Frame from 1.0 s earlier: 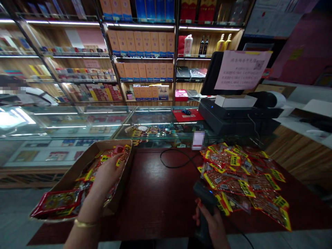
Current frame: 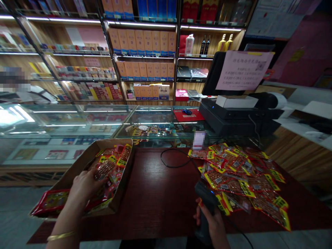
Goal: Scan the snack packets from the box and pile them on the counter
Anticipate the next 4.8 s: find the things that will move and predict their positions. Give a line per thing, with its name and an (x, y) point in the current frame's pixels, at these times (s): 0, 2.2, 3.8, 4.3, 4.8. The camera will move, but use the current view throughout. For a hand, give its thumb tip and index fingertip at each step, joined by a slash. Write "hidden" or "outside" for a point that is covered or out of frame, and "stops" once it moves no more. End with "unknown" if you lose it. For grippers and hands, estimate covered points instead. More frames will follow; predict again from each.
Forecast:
black handheld barcode scanner: (206, 199) (207, 204) (209, 207) (204, 208) (204, 207)
red and yellow snack packet: (104, 169) (173, 174) hidden hidden hidden
red and yellow snack packet: hidden hidden (100, 174) (98, 170) (96, 165)
left hand: (105, 177)/(98, 173) (171, 177)/(175, 171) (94, 179)/(95, 174) unknown
right hand: (201, 202)/(198, 202) (201, 212)/(200, 218) (204, 218)/(200, 216) (199, 215)/(195, 213) (197, 213)/(194, 212)

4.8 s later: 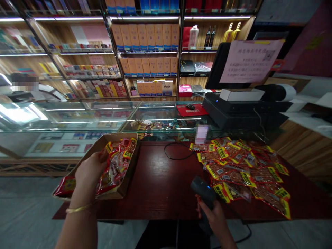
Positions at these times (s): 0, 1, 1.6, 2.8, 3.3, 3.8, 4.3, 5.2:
black handheld barcode scanner: (204, 193) (200, 191) (202, 193) (201, 193) (201, 193) (200, 193) (198, 191) (201, 189)
red and yellow snack packet: (105, 154) (176, 156) (179, 161) hidden hidden hidden hidden hidden
small clear dark snack packet: hidden hidden hidden (114, 165) (117, 169) (114, 153) (173, 159) (172, 160)
left hand: (110, 156)/(105, 153) (172, 160)/(175, 155) (174, 160)/(177, 157) unknown
right hand: (198, 198)/(195, 198) (194, 197)/(195, 205) (196, 199)/(198, 206) (195, 199)/(192, 201) (195, 199)/(192, 200) (196, 199)/(193, 201) (193, 196)/(192, 199) (195, 194)/(196, 203)

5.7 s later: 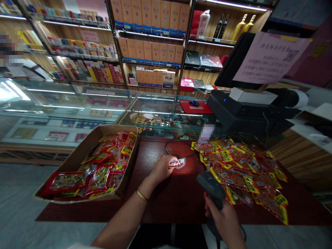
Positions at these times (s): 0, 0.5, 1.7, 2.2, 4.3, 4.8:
small red snack packet: hidden hidden hidden (105, 154) hidden (225, 144)
right hand: (205, 194)/(207, 207) (202, 192)/(201, 197) stops

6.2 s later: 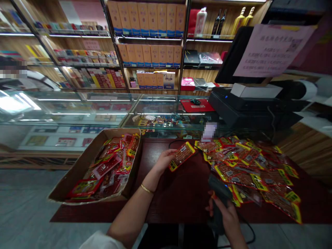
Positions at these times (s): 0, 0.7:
black handheld barcode scanner: (220, 192) (210, 187)
left hand: (176, 157)/(179, 152) (175, 163)/(180, 159)
right hand: (214, 194)/(210, 192) (204, 193)/(206, 196)

